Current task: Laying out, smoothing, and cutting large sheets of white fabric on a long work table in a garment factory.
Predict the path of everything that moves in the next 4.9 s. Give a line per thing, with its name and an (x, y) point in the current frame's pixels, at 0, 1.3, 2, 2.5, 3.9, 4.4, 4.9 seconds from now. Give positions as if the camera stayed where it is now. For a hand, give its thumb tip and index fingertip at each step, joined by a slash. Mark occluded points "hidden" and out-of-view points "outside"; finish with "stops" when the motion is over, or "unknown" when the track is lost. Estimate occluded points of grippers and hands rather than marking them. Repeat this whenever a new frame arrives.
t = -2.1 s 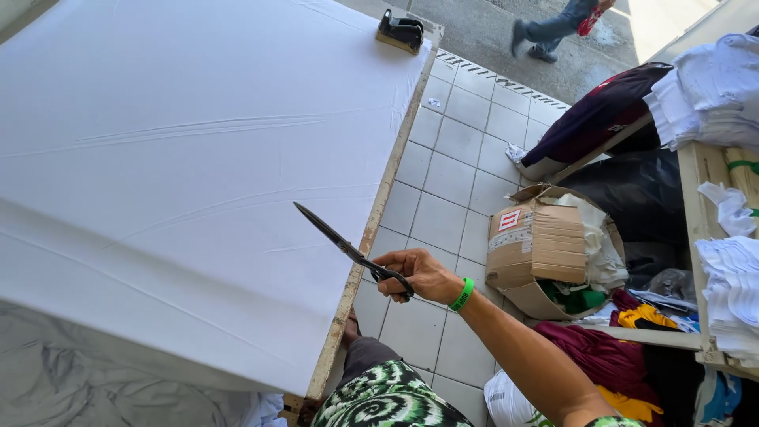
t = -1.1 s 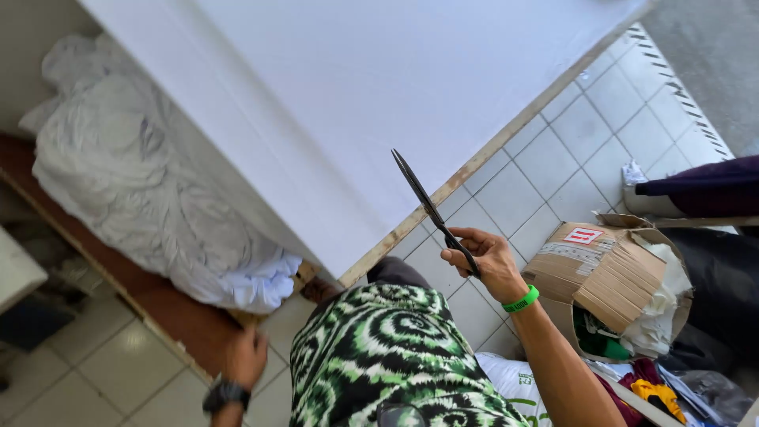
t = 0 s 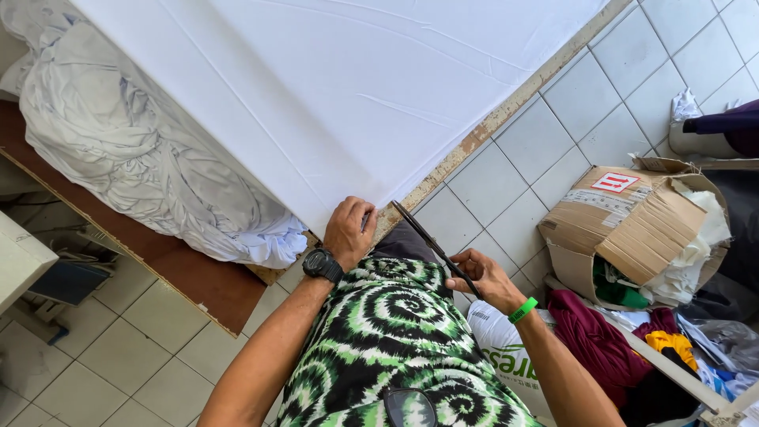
black tailor scissors: (436, 248) (383, 190) (340, 149) (314, 120) (228, 28) outside outside
long white fabric: (243, 119) (207, 104) (155, 73) (145, 62) outside outside outside
left hand: (375, 212)/(371, 213) (382, 213)/(376, 214) (380, 213)/(374, 213) (378, 215)/(373, 217) (209, 65)/(209, 65) (217, 69)/(213, 67) (214, 70)/(213, 73)
right hand: (447, 283)/(451, 261) (385, 219)/(402, 210) (341, 177)/(367, 175) (316, 157)/(342, 156) (233, 63)/(264, 68) (195, 21)/(232, 34) outside

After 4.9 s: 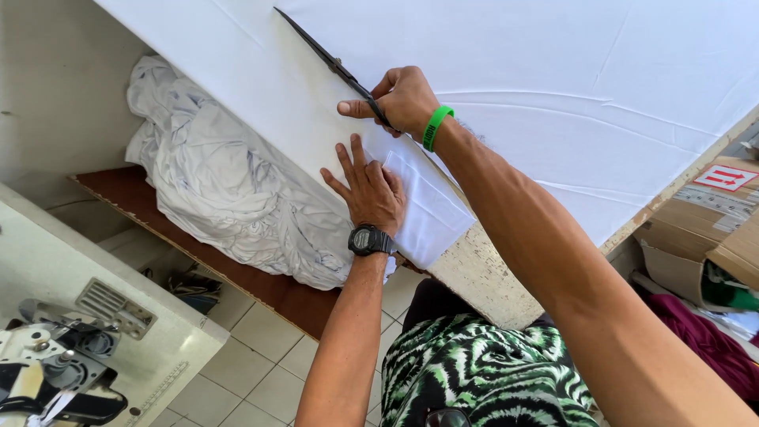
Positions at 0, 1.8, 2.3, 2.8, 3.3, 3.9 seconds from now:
black tailor scissors: (340, 70) (298, 13) outside outside (605, 301) (751, 287)
long white fabric: (285, 101) (297, 111) (288, 110) (283, 98) (280, 98) (456, 242)
left hand: (380, 170)/(380, 173) (386, 170)/(389, 175) (389, 172)/(389, 171) (390, 164)/(389, 164) (372, 158)/(370, 150) (545, 268)/(544, 248)
right hand: (335, 106)/(377, 110) outside/(276, 1) unknown

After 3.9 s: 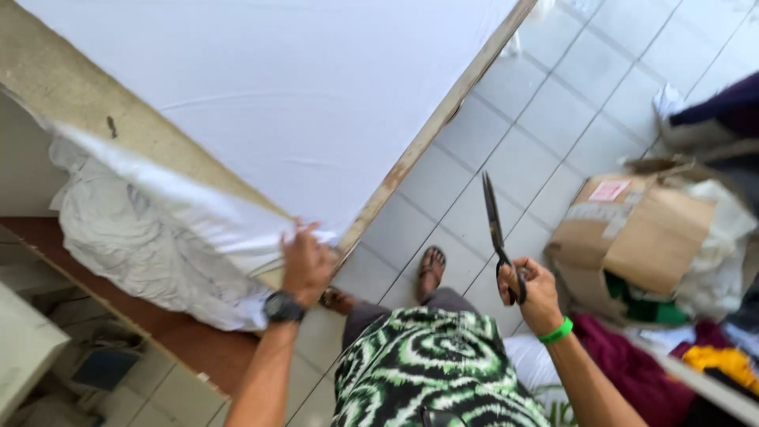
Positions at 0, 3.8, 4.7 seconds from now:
black tailor scissors: (499, 243) outside outside
long white fabric: (202, 208) hidden outside
left hand: (320, 243)/(317, 225) (254, 87)/(247, 85) outside
right hand: (503, 265)/(511, 272) outside outside

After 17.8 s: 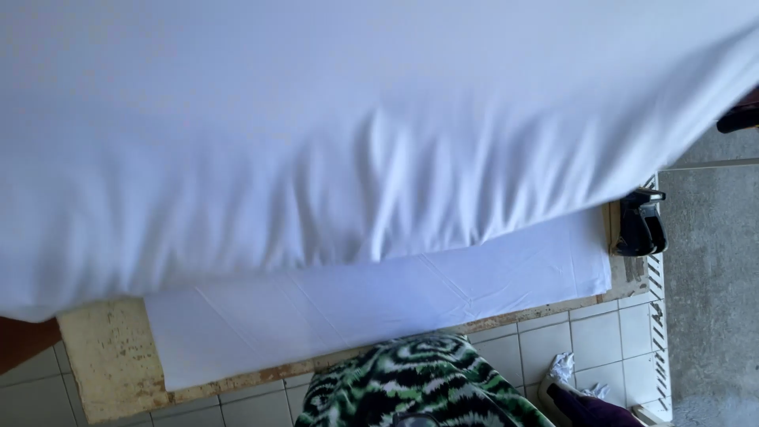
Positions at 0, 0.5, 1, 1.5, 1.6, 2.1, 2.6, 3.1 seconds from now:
long white fabric: hidden hidden (380, 150) (343, 149) (353, 161) (369, 199) (402, 221) (390, 241)

